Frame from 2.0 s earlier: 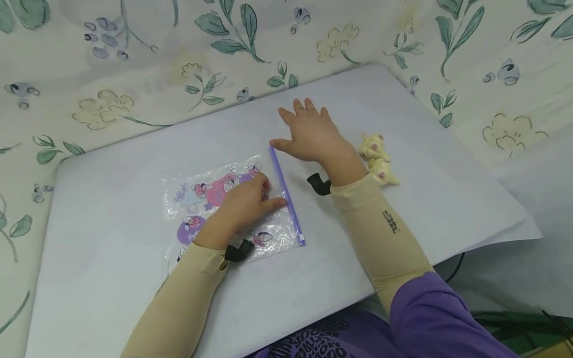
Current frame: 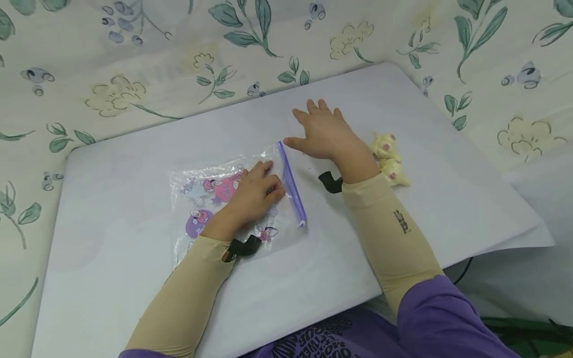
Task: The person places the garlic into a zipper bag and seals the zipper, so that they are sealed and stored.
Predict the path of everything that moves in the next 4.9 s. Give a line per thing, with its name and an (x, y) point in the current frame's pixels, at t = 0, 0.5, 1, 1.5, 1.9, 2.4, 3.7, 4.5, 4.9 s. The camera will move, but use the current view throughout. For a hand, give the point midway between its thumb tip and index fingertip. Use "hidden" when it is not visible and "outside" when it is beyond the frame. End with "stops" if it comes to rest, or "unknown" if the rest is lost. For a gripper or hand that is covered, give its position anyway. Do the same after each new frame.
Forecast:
clear cartoon-printed zipper bag with purple zip: (240, 205) (241, 196) (237, 189) (241, 186) (240, 183) (236, 181) stops
left hand: (267, 192) (252, 176) (241, 167) (234, 162) (222, 155) (214, 151) (219, 147) stops

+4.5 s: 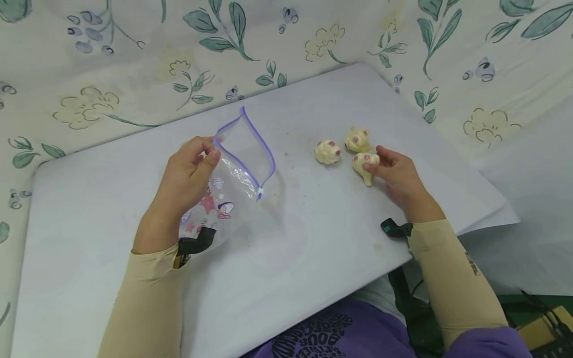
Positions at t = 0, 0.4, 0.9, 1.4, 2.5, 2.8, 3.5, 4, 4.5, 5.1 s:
garlic bulb with purple spots: (365, 165) (364, 166) (362, 166) (363, 162) (359, 148) (356, 145) (344, 141) (333, 138) (318, 137) (294, 136)
right hand: (355, 157) (349, 162) (350, 159) (351, 156) (348, 144) (345, 139) (334, 134) (324, 133) (311, 132) (289, 131)

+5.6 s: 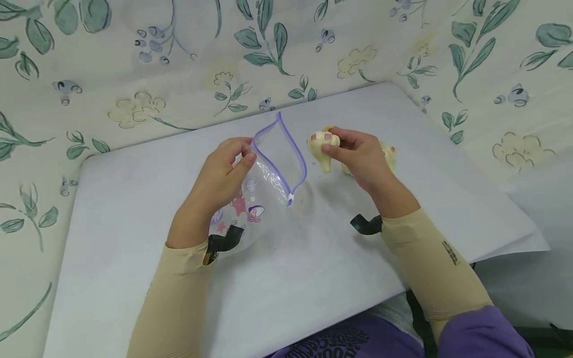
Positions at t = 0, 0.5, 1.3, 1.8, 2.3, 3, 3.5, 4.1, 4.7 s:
garlic bulb with purple spots: (323, 145) (309, 146) (295, 147) (291, 148) (287, 149) (223, 220) stops
right hand: (310, 141) (295, 140) (281, 140) (277, 142) (272, 143) (269, 139) (280, 139) (322, 139) (356, 125)

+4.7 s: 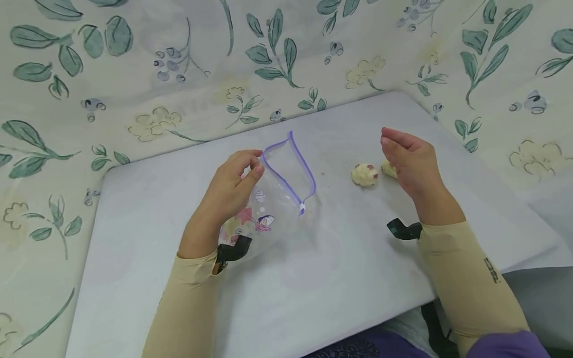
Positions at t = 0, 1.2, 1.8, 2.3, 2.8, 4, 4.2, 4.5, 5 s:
garlic bulb with purple spots: (389, 168) (389, 168) (389, 168) (389, 168) (389, 168) (396, 163) (396, 163) (395, 163) (398, 157)
left hand: (246, 171) (242, 173) stops
right hand: (365, 135) (375, 136) (373, 137) (374, 137) (375, 138) (385, 151) (383, 152) (380, 154) (383, 147)

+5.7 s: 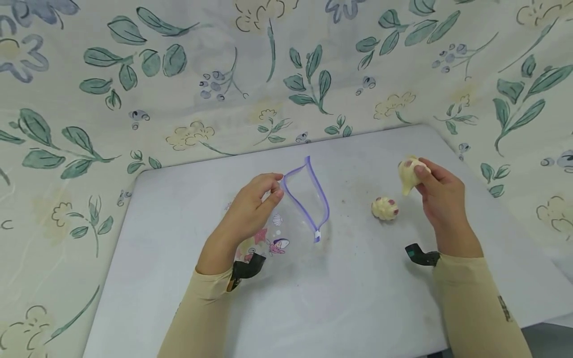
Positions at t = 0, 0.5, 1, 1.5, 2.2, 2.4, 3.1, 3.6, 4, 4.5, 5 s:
garlic bulb with purple spots: (411, 173) (392, 164) (377, 166) (364, 169) (355, 174) (352, 177) (348, 178) (343, 180) (341, 181) (338, 182) (336, 183)
right hand: (399, 160) (380, 154) (365, 155) (351, 160) (343, 164) (340, 166) (336, 168) (331, 171) (329, 171) (327, 173) (323, 173)

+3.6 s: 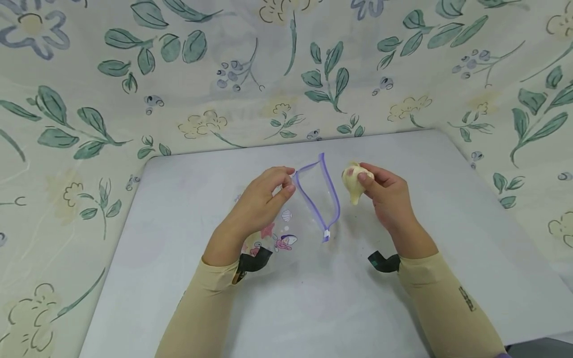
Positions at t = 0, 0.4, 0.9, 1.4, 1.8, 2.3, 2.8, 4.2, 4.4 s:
garlic bulb with purple spots: (355, 180) (354, 181) (351, 182) (348, 183) (347, 184) (344, 185) (337, 191) (268, 239) (268, 240)
right hand: (344, 170) (342, 170) (339, 171) (336, 172) (335, 174) (331, 175) (322, 181) (383, 162) (389, 166)

